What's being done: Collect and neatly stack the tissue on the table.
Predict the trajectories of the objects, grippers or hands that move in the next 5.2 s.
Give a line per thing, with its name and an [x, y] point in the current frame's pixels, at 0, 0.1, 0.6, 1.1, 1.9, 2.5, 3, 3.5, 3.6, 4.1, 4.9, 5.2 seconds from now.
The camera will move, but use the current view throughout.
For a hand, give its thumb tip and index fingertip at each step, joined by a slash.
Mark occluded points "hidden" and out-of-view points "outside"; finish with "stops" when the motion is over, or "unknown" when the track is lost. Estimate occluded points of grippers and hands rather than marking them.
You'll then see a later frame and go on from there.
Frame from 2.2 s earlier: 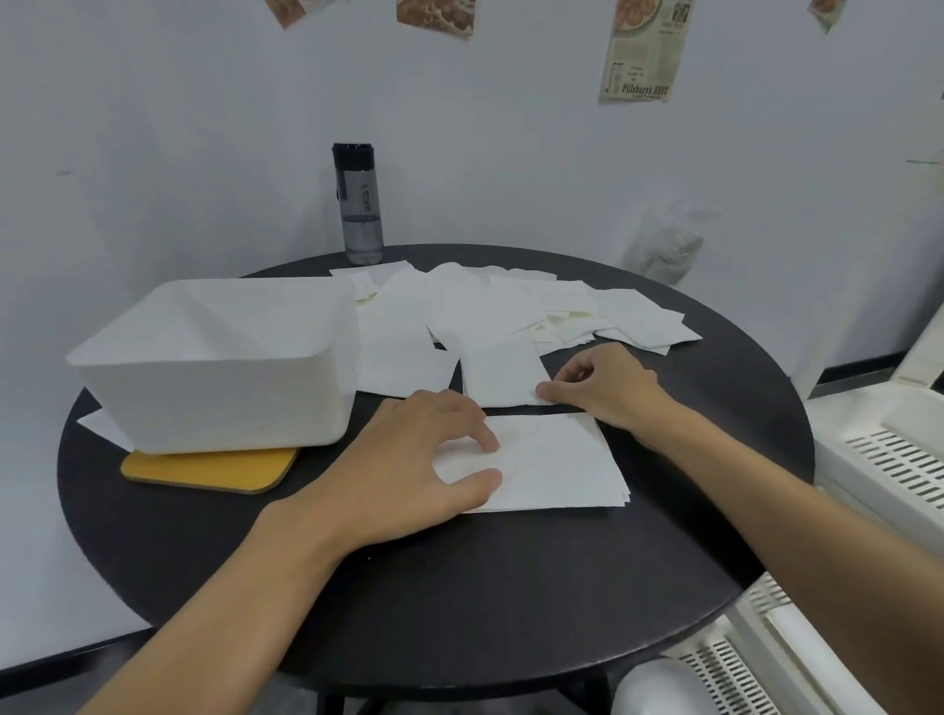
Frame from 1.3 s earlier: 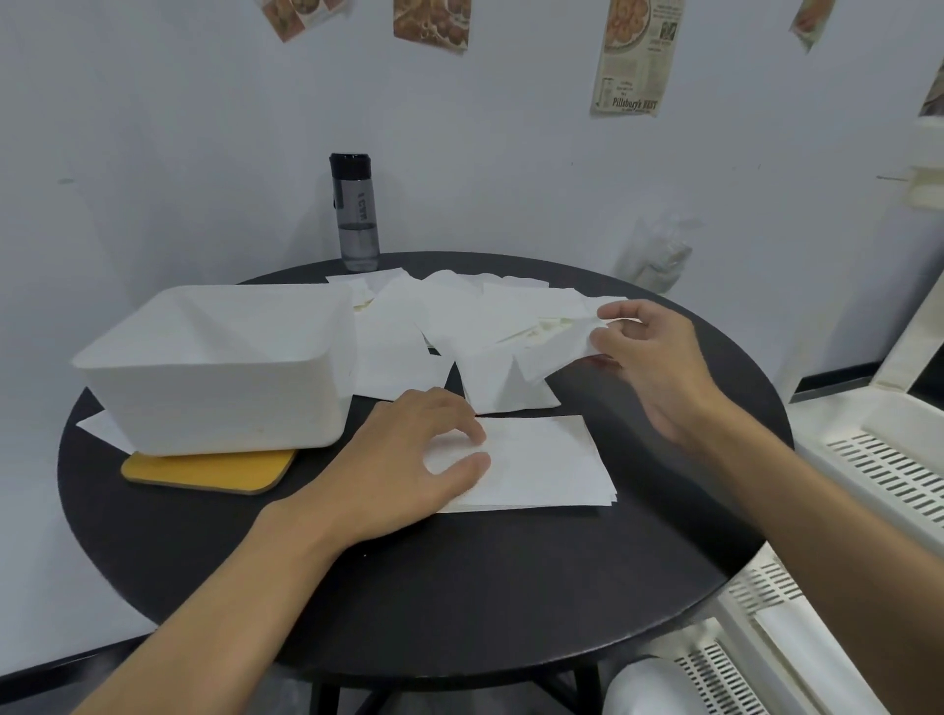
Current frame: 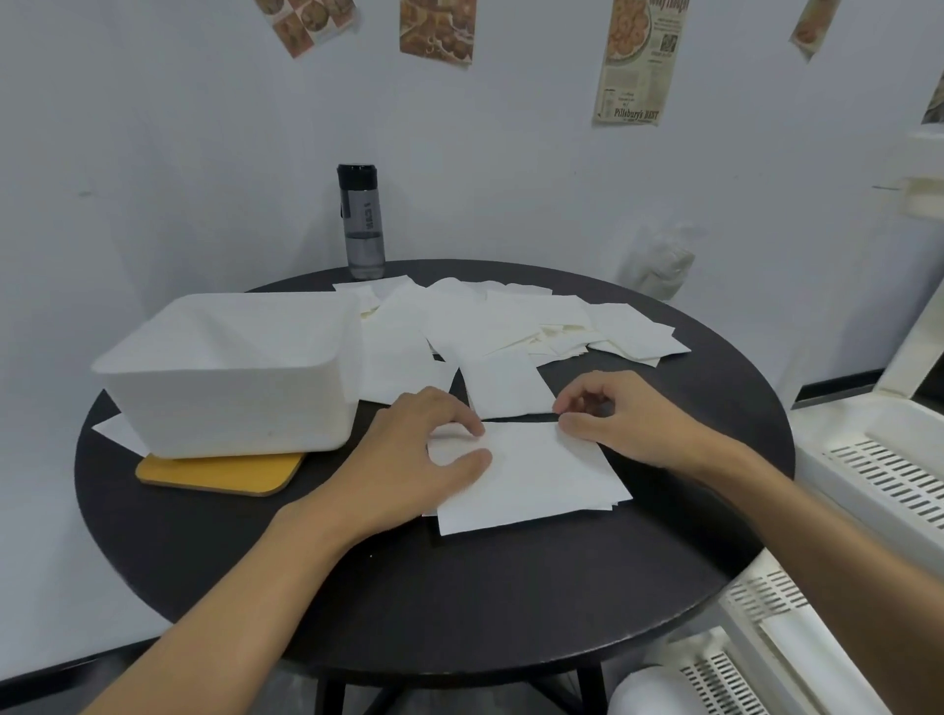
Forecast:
white tissue sheet: [506, 385] [506, 385] [496, 381] [508, 353] [528, 387] [523, 482] [528, 473] stops
white tissue sheet: hidden hidden hidden hidden hidden hidden [531, 314] [533, 313] [533, 312] [533, 306] [579, 325] [605, 315]
left hand: [486, 450]/[486, 436] [489, 459]/[486, 447] [480, 469]/[475, 458] [480, 463]/[479, 446] [437, 387]/[426, 344] [500, 473]/[505, 459] [506, 460]/[511, 439] [506, 459]/[513, 440] [506, 460]/[513, 441] [507, 458]/[513, 440] [505, 458]/[511, 441] [485, 416]/[493, 419]
right hand: [561, 422]/[556, 419] [550, 408]/[545, 406] [510, 402]/[510, 408] [546, 344]/[538, 356] [596, 363]/[598, 334] [571, 412]/[567, 424] [575, 319]/[571, 311] [585, 321]/[584, 335] [585, 321]/[584, 337] [578, 318]/[578, 341] [631, 333]/[621, 332] [668, 318]/[656, 312]

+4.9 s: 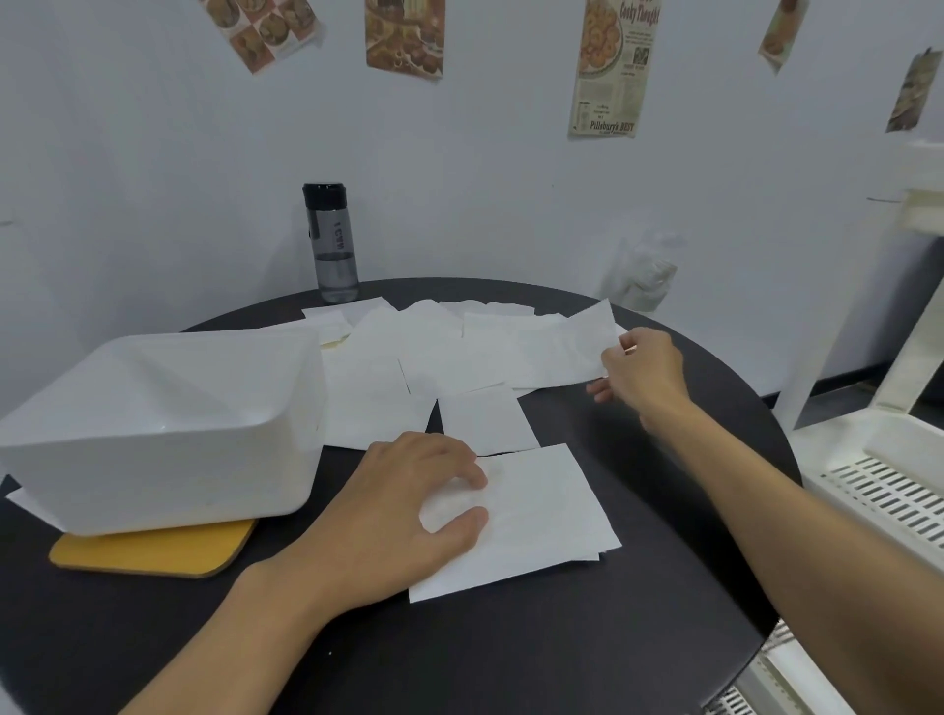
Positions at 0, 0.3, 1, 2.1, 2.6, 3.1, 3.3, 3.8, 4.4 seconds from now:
white tissue sheet: [563, 349] [592, 342] [524, 454] [535, 509] [535, 509] [535, 509] [535, 509] [535, 509] hidden
white tissue sheet: hidden hidden hidden [475, 371] [477, 369] [508, 358] [515, 353] [513, 419] [524, 496]
left hand: [487, 517]/[494, 491] [464, 465]/[473, 467] [419, 428]/[394, 388] [506, 507]/[499, 489] [496, 505]/[494, 483] [490, 488]/[489, 473] [448, 423]/[461, 418] [444, 403]/[426, 372] [437, 453]/[452, 420]
right hand: [620, 357]/[609, 355] [659, 343]/[646, 337] [597, 431]/[591, 435] [544, 402]/[542, 400] [514, 365]/[544, 373] [572, 340]/[563, 331] [590, 349]/[580, 342] [598, 410]/[594, 405] [580, 464]/[575, 463]

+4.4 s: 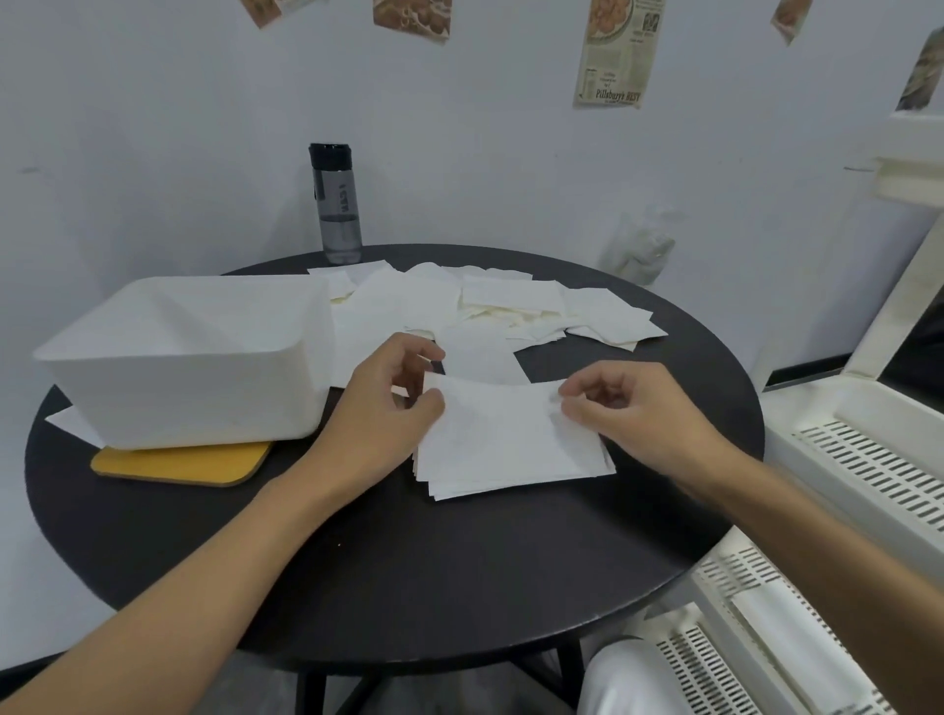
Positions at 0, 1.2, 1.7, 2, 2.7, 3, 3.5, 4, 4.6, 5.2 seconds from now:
stack of white tissues: [513, 458] [513, 458] [513, 458] [513, 458] [513, 458] [513, 458] [513, 458] [513, 458] [539, 454] [518, 386]
white tissue sheet: [512, 432] [538, 445] [538, 445] [538, 445] [538, 445] [538, 445] [538, 445] hidden hidden hidden
white tissue sheet: [609, 313] [609, 313] [618, 311] [622, 302] [608, 329] [547, 360] [545, 360] [536, 431] [539, 450] hidden
left hand: [435, 391]/[449, 360] [511, 454]/[524, 434] [511, 456]/[526, 434] [509, 454]/[524, 434] [488, 405]/[485, 351] [469, 390]/[475, 352] [454, 334]/[461, 341] [467, 397]/[455, 367] [481, 424]/[465, 389] [491, 361]/[430, 337]
right hand: [563, 404]/[559, 403] [634, 332]/[652, 321] [643, 331]/[651, 317] [652, 313]/[648, 312] [640, 316]/[650, 294] [590, 346]/[592, 325] [612, 301]/[585, 301] [572, 415]/[571, 372] [547, 462]/[549, 430] [535, 398]/[552, 359]

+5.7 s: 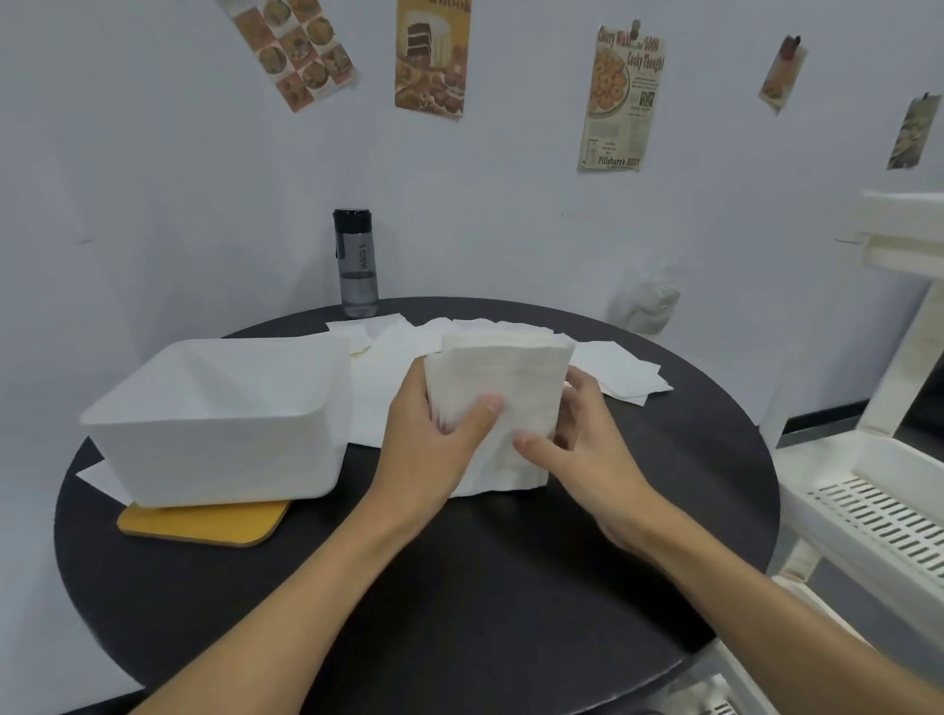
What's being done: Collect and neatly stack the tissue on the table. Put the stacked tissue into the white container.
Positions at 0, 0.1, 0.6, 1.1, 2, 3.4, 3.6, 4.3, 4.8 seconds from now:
stack of white tissues: [499, 413] [496, 417] [493, 419] [493, 428] [511, 459] [253, 310] [207, 348] [228, 397] [216, 404]
left hand: [496, 392]/[469, 357] [501, 401]/[462, 356] [496, 383]/[468, 350] [498, 399]/[474, 366] [466, 427]/[454, 406] [196, 278]/[157, 241] [158, 316]/[118, 288] [194, 366]/[202, 378] [189, 389]/[223, 413]
right hand: [517, 434]/[539, 369] [513, 433]/[532, 368] [506, 404]/[509, 359] [508, 409]/[505, 367] [550, 453]/[560, 394] [357, 292]/[346, 275] [295, 326]/[297, 313] [305, 373]/[307, 373] [239, 339]/[276, 369]

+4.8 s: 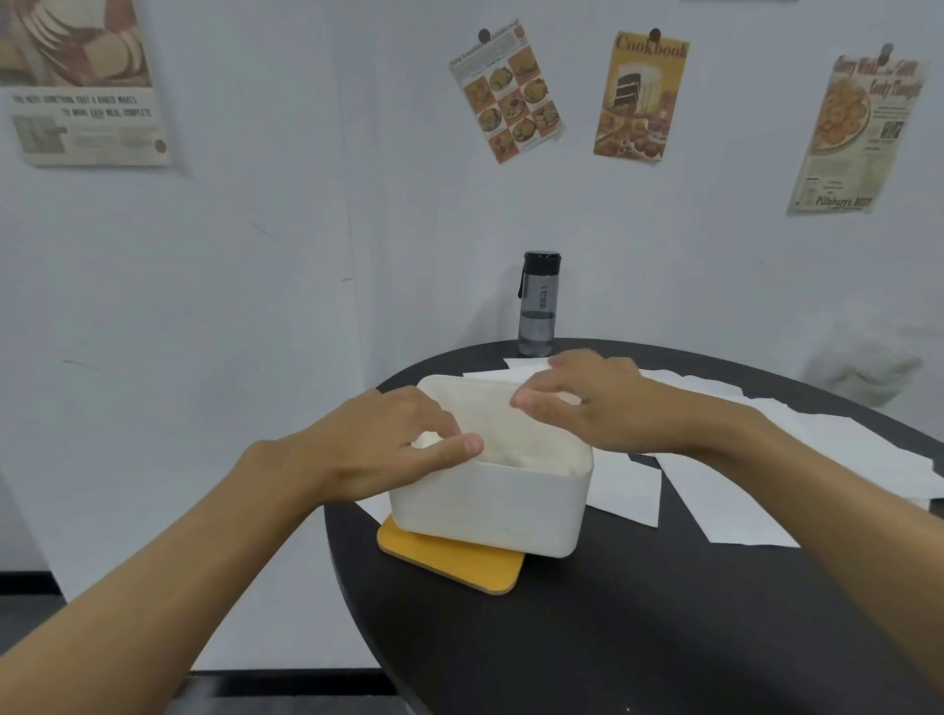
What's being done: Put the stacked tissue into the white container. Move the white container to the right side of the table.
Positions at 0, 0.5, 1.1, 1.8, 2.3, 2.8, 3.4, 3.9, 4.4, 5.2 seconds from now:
white plastic container: [494, 467] [496, 468] [538, 466] outside outside outside outside outside outside outside
yellow slotted lid: [451, 557] [451, 557] [451, 557] [451, 557] [451, 557] [501, 498] [597, 493] outside outside outside
left hand: [477, 433]/[468, 451] [479, 477]/[457, 463] [512, 456]/[487, 393] outside/[876, 463] [705, 476]/[677, 462] [540, 544]/[500, 518] [602, 542]/[599, 518] [874, 667]/[870, 651] outside/[865, 565] outside/[902, 540]
right hand: [511, 387]/[518, 415] [527, 464]/[523, 472] [609, 515]/[598, 379] outside [917, 610]/[883, 479] [716, 542]/[695, 497] [895, 556]/[896, 549] outside outside outside

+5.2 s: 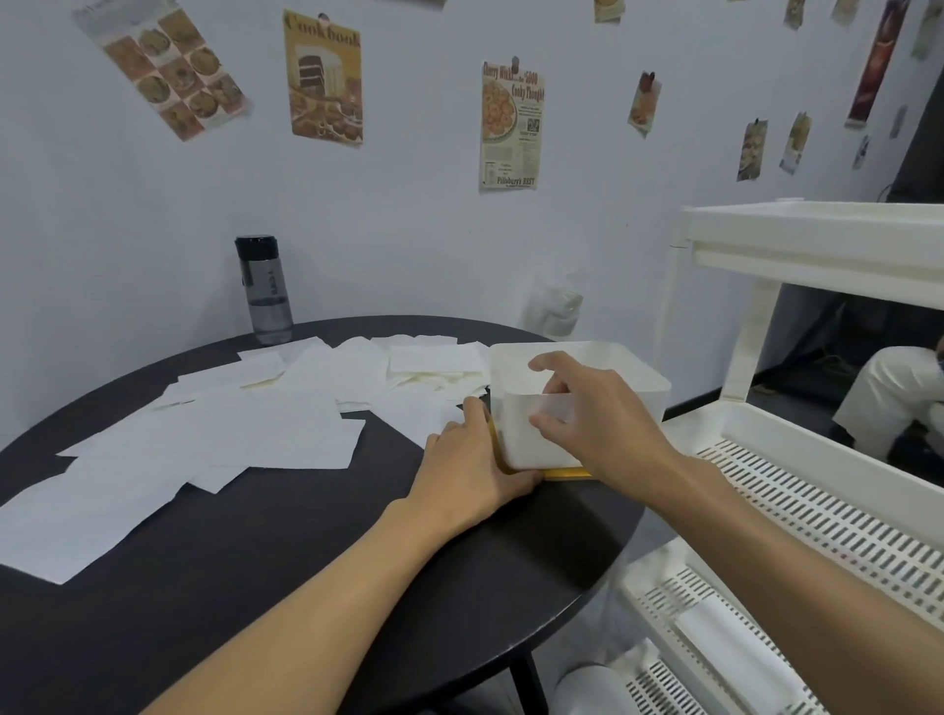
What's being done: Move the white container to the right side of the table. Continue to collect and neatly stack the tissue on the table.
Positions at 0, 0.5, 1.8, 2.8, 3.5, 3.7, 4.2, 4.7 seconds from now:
white plastic container: [575, 401] [537, 408] stops
yellow slotted lid: [549, 470] [525, 473] stops
white tissue sheet: [305, 442] [305, 442] [288, 432] [292, 548] stops
white tissue sheet: [77, 516] [77, 516] [77, 516] [153, 482] [234, 409] [268, 401] [292, 419] [281, 440]
left hand: [547, 474]/[495, 420] [291, 449]/[284, 422] [257, 440]/[263, 440] [144, 512]/[144, 493] [154, 406]/[168, 416] [192, 381]/[207, 393] [190, 387]/[210, 392] [204, 400]/[202, 412]
right hand: [533, 410]/[528, 363] [328, 474]/[323, 444] [350, 412]/[346, 417] [319, 504]/[310, 495] [295, 457]/[289, 435] [281, 424]/[295, 371] [337, 406]/[335, 385] [331, 399]/[328, 395]

